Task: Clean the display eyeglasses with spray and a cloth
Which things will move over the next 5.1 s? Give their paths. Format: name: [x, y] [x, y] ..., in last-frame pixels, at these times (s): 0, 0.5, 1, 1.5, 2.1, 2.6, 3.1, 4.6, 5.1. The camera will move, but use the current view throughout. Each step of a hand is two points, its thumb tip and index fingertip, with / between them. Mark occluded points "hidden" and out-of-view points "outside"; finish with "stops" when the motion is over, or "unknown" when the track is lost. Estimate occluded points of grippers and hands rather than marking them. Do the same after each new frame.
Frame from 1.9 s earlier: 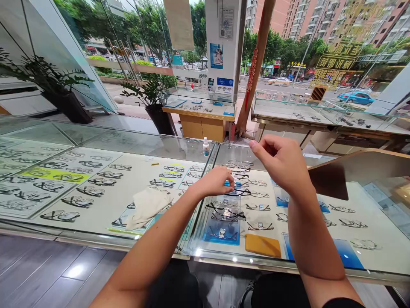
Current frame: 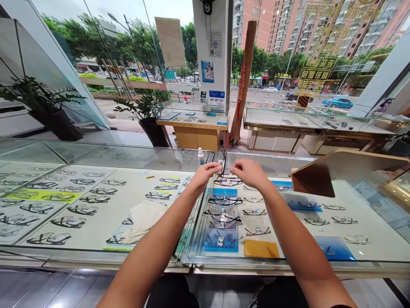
thin-framed eyeglasses: [224, 164] [231, 174] [230, 173] [230, 167] [232, 169] [228, 173] [229, 174] [240, 173] [245, 167]
left hand: [224, 167]/[223, 168] [230, 174]/[229, 175] [231, 174]/[228, 177] [228, 172]/[225, 175] [230, 173]/[228, 176] [224, 166]/[222, 170] [220, 163]/[217, 167] [213, 166]/[207, 158] [203, 159]/[203, 158]
right hand: [231, 169]/[235, 176] [232, 175]/[233, 177] [235, 175]/[235, 178] [251, 167]/[250, 163] [234, 178]/[227, 170] [239, 175]/[236, 167] [240, 175]/[237, 172] [237, 175]/[233, 175] [241, 173]/[237, 173]

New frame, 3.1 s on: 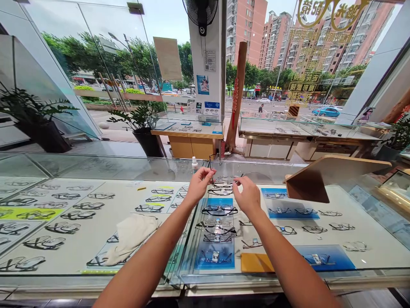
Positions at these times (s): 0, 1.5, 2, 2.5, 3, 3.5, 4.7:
thin-framed eyeglasses: [224, 182] [234, 181] [238, 174] [231, 181] [221, 191] [223, 190] [237, 179]
small white spray bottle: [195, 164] [195, 164] [191, 159] [206, 181] [211, 182] [210, 182] [190, 177]
left hand: [214, 171]/[211, 176] [208, 175]/[202, 167] [198, 168]/[197, 167] [201, 169]/[209, 181] [213, 177]/[214, 187] [212, 177]/[214, 186] [198, 178]/[192, 177]
right hand: [235, 183]/[232, 181] [232, 184]/[228, 183] [235, 181]/[231, 181] [229, 182]/[223, 188] [218, 192]/[214, 201] [220, 191]/[215, 200] [234, 179]/[228, 183]

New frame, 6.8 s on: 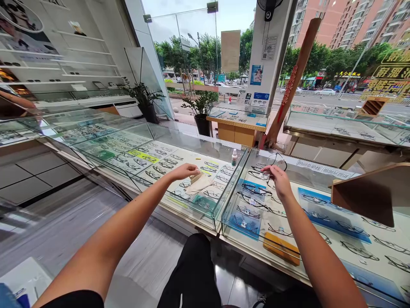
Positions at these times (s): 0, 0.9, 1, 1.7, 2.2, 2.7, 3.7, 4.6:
thin-framed eyeglasses: [272, 169] [277, 165] [279, 163] [284, 159] [285, 159] [277, 160] [273, 162] [269, 163]
cream cleaning cloth: [199, 182] [245, 156] [253, 153] [282, 159] [282, 158] [285, 157] [278, 161] [270, 157]
left hand: [201, 173]/[196, 176] [241, 127]/[237, 131] [250, 126]/[247, 130] [287, 145]/[284, 149] [291, 149]/[280, 160] [280, 153]/[276, 155] [273, 160]/[274, 160] [271, 155]/[271, 156]
right hand: [269, 167]/[264, 170] [274, 164]/[266, 168] [277, 164]/[268, 166] [283, 160]/[275, 166] [284, 162]/[276, 167] [274, 165]/[268, 166] [278, 168]/[274, 161] [267, 167]/[265, 169]

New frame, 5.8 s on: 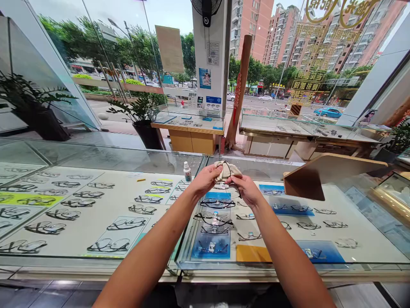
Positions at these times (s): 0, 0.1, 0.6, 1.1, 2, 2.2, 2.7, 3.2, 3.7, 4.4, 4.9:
thin-framed eyeglasses: [229, 177] [231, 177] [225, 177] [225, 172] [238, 176] [238, 174] [237, 173] [236, 174] [235, 174] [234, 179] [236, 178]
cream cleaning cloth: [227, 172] [226, 171] [225, 173] [221, 168] [234, 181] [235, 180] [232, 180] [231, 180] [229, 180] [230, 183] [231, 182]
left hand: [227, 168]/[228, 173] [231, 173]/[230, 172] [226, 166]/[225, 171] [215, 158]/[221, 162] [239, 179]/[238, 182] [241, 180]/[241, 175] [238, 178]/[239, 175] [239, 178]/[239, 175] [235, 174]/[234, 177] [233, 181]/[234, 183] [235, 183]/[236, 182]
right hand: [229, 177]/[226, 183] [228, 178]/[225, 183] [223, 181]/[221, 185] [240, 169]/[236, 172] stops

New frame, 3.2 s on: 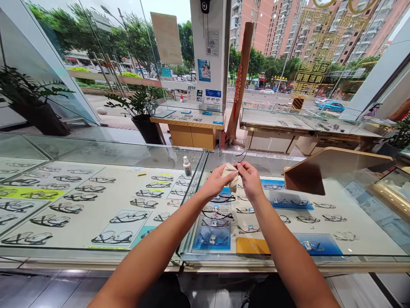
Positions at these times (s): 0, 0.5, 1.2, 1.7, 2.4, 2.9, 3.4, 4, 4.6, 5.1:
cream cleaning cloth: [231, 175] [228, 174] [230, 177] [231, 177] [229, 176] [228, 177] [229, 175] [210, 167] [214, 162] [213, 166]
left hand: [239, 173]/[239, 170] [235, 169]/[234, 172] [233, 176]/[234, 178] [235, 178]/[236, 177] [233, 165]/[233, 176] [233, 167]/[234, 176] [231, 163]/[232, 173] [213, 153]/[207, 166] [220, 162]/[221, 148] [232, 176]/[228, 157]
right hand: [238, 164]/[236, 166] [237, 166]/[234, 167] [237, 165]/[234, 167] [237, 165]/[234, 167] [236, 166]/[233, 168] [236, 166]/[234, 169] [238, 164]/[236, 168] [244, 162]/[243, 166] [241, 166]/[240, 172] [242, 167]/[240, 174]

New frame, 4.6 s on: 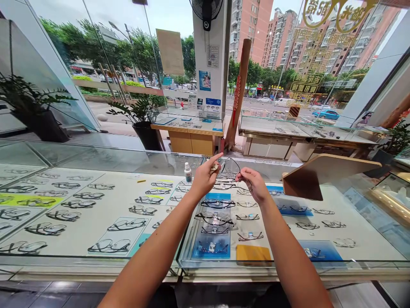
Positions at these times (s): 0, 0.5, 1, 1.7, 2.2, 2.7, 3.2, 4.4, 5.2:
thin-framed eyeglasses: [229, 171] [230, 175] [231, 151] [232, 130] [234, 132] [232, 132] [235, 133] [235, 132] [233, 144]
cream cleaning cloth: [215, 168] [214, 172] [204, 158] [199, 137] [202, 139] [201, 138] [203, 137] [202, 138] [214, 143]
left hand: [221, 168]/[222, 155] [233, 182]/[228, 163] [225, 156]/[209, 142] [225, 136]/[208, 121] [226, 137]/[213, 122] [226, 136]/[210, 120] [227, 138]/[213, 122] [226, 138]/[211, 118] [230, 150]/[226, 127]
right hand: [241, 171]/[240, 177] [242, 173]/[240, 180] [239, 161]/[250, 147] [245, 139]/[258, 125] [246, 140]/[259, 126] [245, 141]/[256, 128] [245, 140]/[258, 125] [263, 132]/[260, 130] [243, 147]/[241, 147]

